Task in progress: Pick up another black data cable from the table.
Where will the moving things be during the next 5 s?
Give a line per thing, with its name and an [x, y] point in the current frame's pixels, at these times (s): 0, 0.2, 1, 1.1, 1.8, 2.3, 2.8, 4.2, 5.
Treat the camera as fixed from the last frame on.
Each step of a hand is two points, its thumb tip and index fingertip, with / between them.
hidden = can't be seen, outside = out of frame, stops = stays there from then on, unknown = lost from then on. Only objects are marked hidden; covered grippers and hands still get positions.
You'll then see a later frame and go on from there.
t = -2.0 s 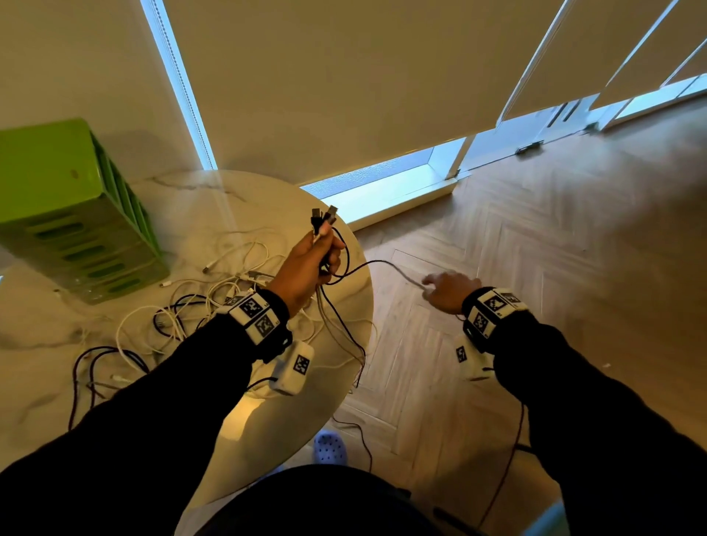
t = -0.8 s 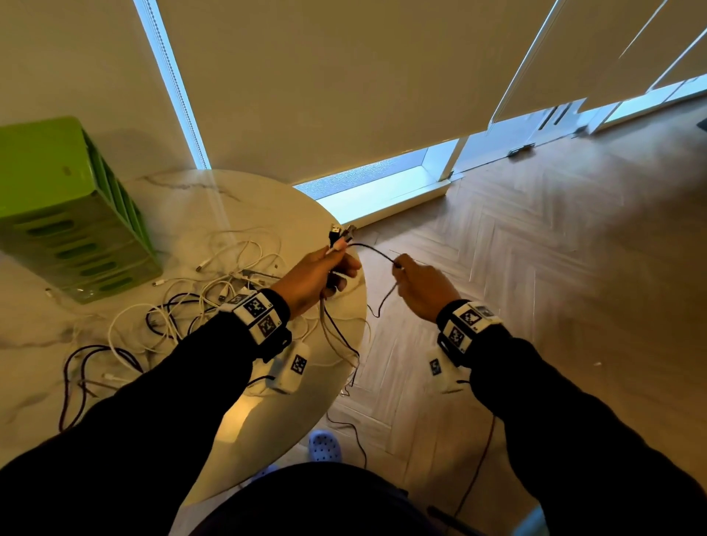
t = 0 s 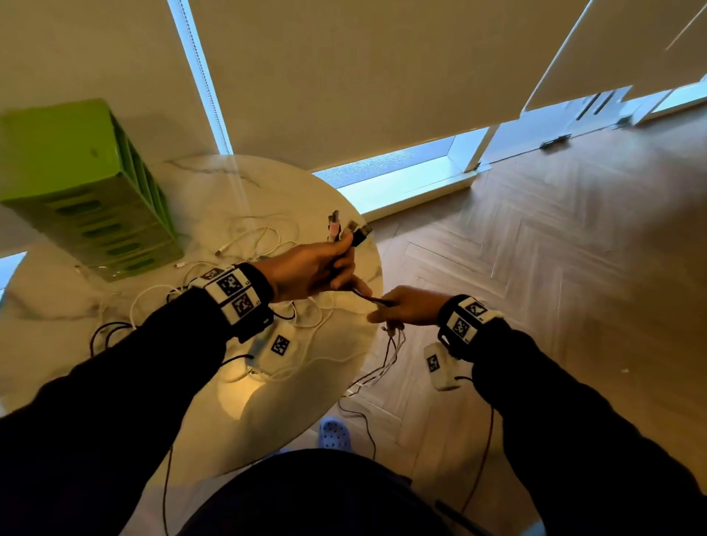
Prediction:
bundle of data cables: [351, 287] [327, 243] [178, 303] [168, 309] [219, 312] [230, 285] [212, 288] [128, 301] [97, 325]
black data cable: hidden hidden hidden hidden [269, 271] [272, 223] [208, 274] [135, 297] [114, 255]
left hand: [349, 233]/[339, 263] [308, 193]/[311, 221] [179, 242]/[164, 257] [167, 248]/[151, 264] [223, 263]/[220, 274] [201, 238]/[228, 245] [190, 242]/[201, 245] [82, 249]/[118, 264] [65, 272]/[99, 269]
right hand: [366, 320]/[383, 328] [375, 293]/[393, 305] [251, 356]/[268, 360] [255, 314]/[269, 329] [292, 264]/[292, 267] [252, 169]/[251, 167] [209, 261]/[202, 258] [128, 281]/[141, 310] [132, 244]/[151, 268]

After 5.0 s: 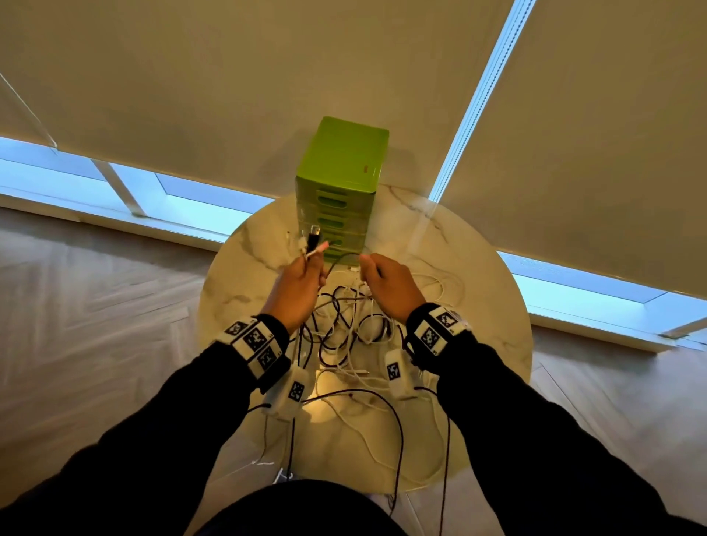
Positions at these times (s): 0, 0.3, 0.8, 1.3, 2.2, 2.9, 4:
bundle of data cables: [307, 298] [321, 290] [264, 248] [316, 293] [281, 285] [413, 309] [557, 418]
black data cable: [348, 255] [336, 277] [327, 266] [342, 263] [324, 246] [449, 296] [584, 488]
left hand: [317, 251]/[331, 258] [326, 242]/[344, 256] [250, 183]/[265, 206] [332, 230]/[345, 256] [289, 225]/[292, 237] [464, 243]/[452, 259] [611, 380]/[614, 406]
right hand: [364, 255]/[363, 279] [331, 284]/[331, 308] [371, 300]/[373, 315] [344, 256]/[343, 267] [365, 248]/[354, 237] [429, 326]/[424, 333] [559, 494]/[588, 456]

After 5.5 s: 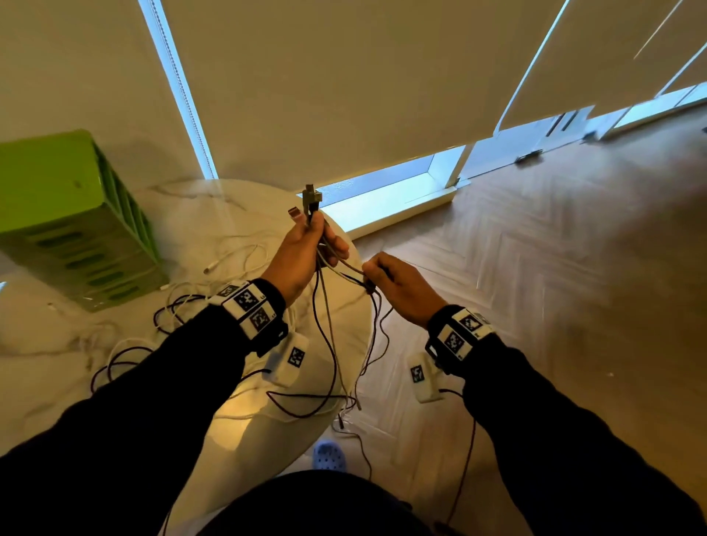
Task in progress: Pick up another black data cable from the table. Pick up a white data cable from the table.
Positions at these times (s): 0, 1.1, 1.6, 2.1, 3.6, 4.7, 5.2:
bundle of data cables: [321, 263] [327, 245] [336, 230] [354, 284] [185, 324] [195, 321] [174, 338]
white data cable: hidden hidden hidden hidden [241, 305] [183, 226] [185, 291]
left hand: [314, 213]/[332, 235] [313, 163]/[318, 192] [315, 131]/[322, 162] [361, 231]/[353, 248] [164, 262]/[162, 277] [179, 270]/[179, 287] [163, 280]/[173, 293]
right hand: [366, 265]/[366, 279] [344, 338]/[339, 299] [403, 339]/[420, 345] [348, 327]/[362, 274] [245, 304]/[254, 310] [188, 194]/[186, 192] [191, 299]/[199, 303]

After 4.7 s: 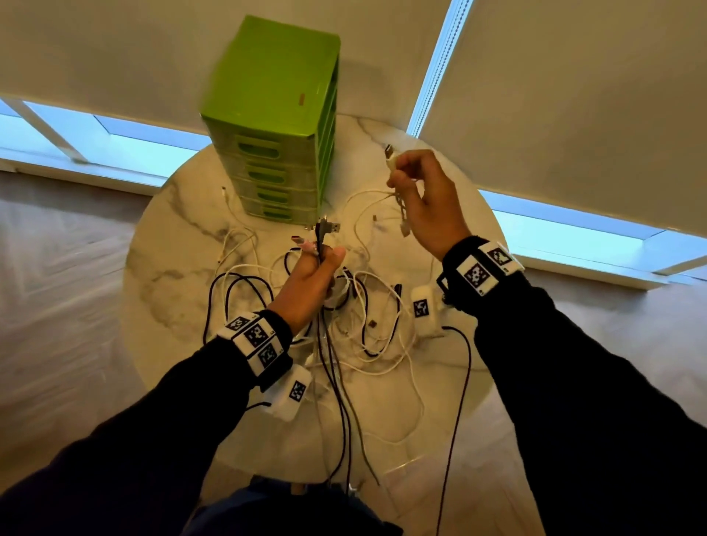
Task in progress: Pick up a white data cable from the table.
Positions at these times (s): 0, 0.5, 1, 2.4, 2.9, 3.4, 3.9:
bundle of data cables: [321, 309] [296, 328] [276, 303] [244, 277] [272, 295] [235, 294] [271, 314]
white data cable: [370, 204] [332, 280] [318, 258] [342, 214] [296, 283] [339, 263] [298, 272]
left hand: [338, 247]/[328, 266] [320, 260]/[321, 282] [297, 223]/[297, 243] [239, 176]/[244, 215] [253, 191]/[274, 223] [240, 187]/[259, 225] [295, 235]/[287, 270]
right hand: [399, 173]/[398, 169] [331, 288]/[336, 293] [323, 270]/[318, 273] [372, 255]/[367, 279] [308, 294]/[315, 326] [372, 265]/[374, 286] [298, 283]/[303, 302]

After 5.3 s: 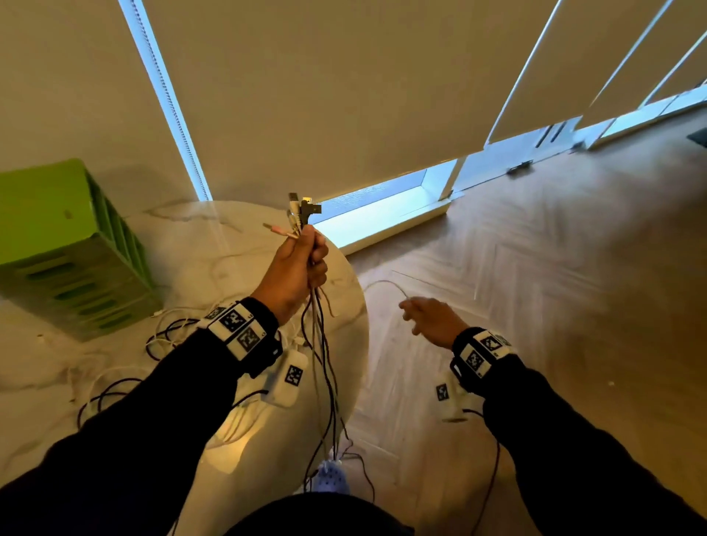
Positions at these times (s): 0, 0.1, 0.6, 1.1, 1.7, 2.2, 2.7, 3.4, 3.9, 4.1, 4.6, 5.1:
bundle of data cables: [313, 290] [315, 293] [315, 294] [290, 293] [269, 293] [205, 317] [188, 352] [195, 366] [191, 352] [181, 362] [168, 369] [166, 373]
white data cable: [378, 283] [376, 318] [332, 313] [364, 322] hidden hidden hidden hidden hidden hidden hidden hidden
white data cable: hidden hidden hidden hidden hidden hidden [261, 344] [236, 272] [196, 310] [187, 322] [164, 329] [157, 332]
left hand: [308, 226]/[322, 246] [311, 233]/[325, 251] [315, 245]/[327, 266] [281, 232]/[290, 252] [249, 235]/[243, 260] [200, 250]/[181, 258] [185, 297]/[173, 300] [194, 316]/[187, 322] [167, 294]/[199, 299] [166, 305]/[191, 322] [144, 301]/[144, 303] [104, 311]/[140, 320]
right hand: [408, 307]/[400, 310] [416, 345]/[419, 334] [330, 305]/[334, 308] [389, 363]/[403, 334] [320, 333]/[345, 335] [242, 443]/[244, 384] [264, 343]/[268, 344] [258, 243]/[256, 247] [184, 298]/[195, 295] [179, 313]/[192, 317] [164, 316]/[170, 321] [163, 334]/[197, 352]

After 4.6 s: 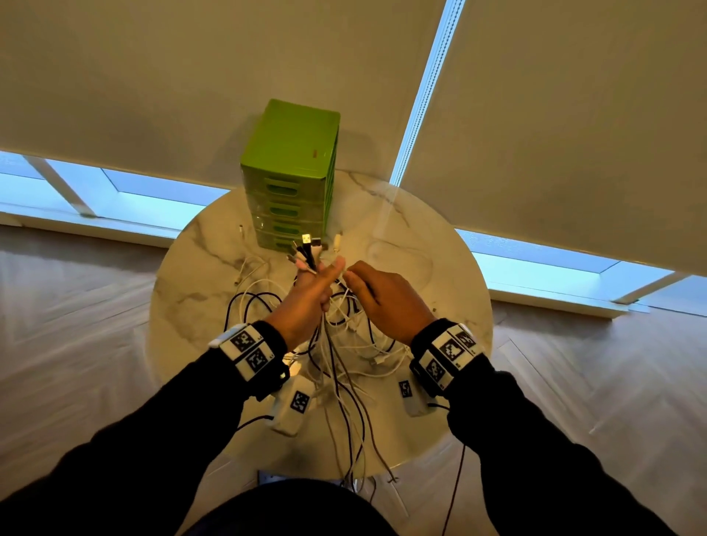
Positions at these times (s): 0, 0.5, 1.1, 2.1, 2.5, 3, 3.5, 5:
bundle of data cables: [325, 318] [322, 320] [276, 287] [252, 264] [285, 302] [242, 260] [347, 296] [459, 341]
white data cable: [340, 285] [333, 284] [334, 246] [313, 259] [309, 268] [306, 254] [404, 279] [464, 366]
left hand: [343, 256]/[336, 255] [313, 246]/[328, 267] [280, 218]/[280, 238] [239, 185]/[247, 210] [293, 231]/[310, 247] [225, 179]/[241, 193] [365, 232]/[375, 248] [482, 288]/[485, 309]
right hand: [348, 276]/[345, 281] [338, 289]/[347, 317] [368, 263]/[369, 287] [365, 265]/[370, 284] [304, 240]/[294, 253] [371, 312]/[377, 335] [416, 304]/[416, 321] [467, 358]/[465, 353]

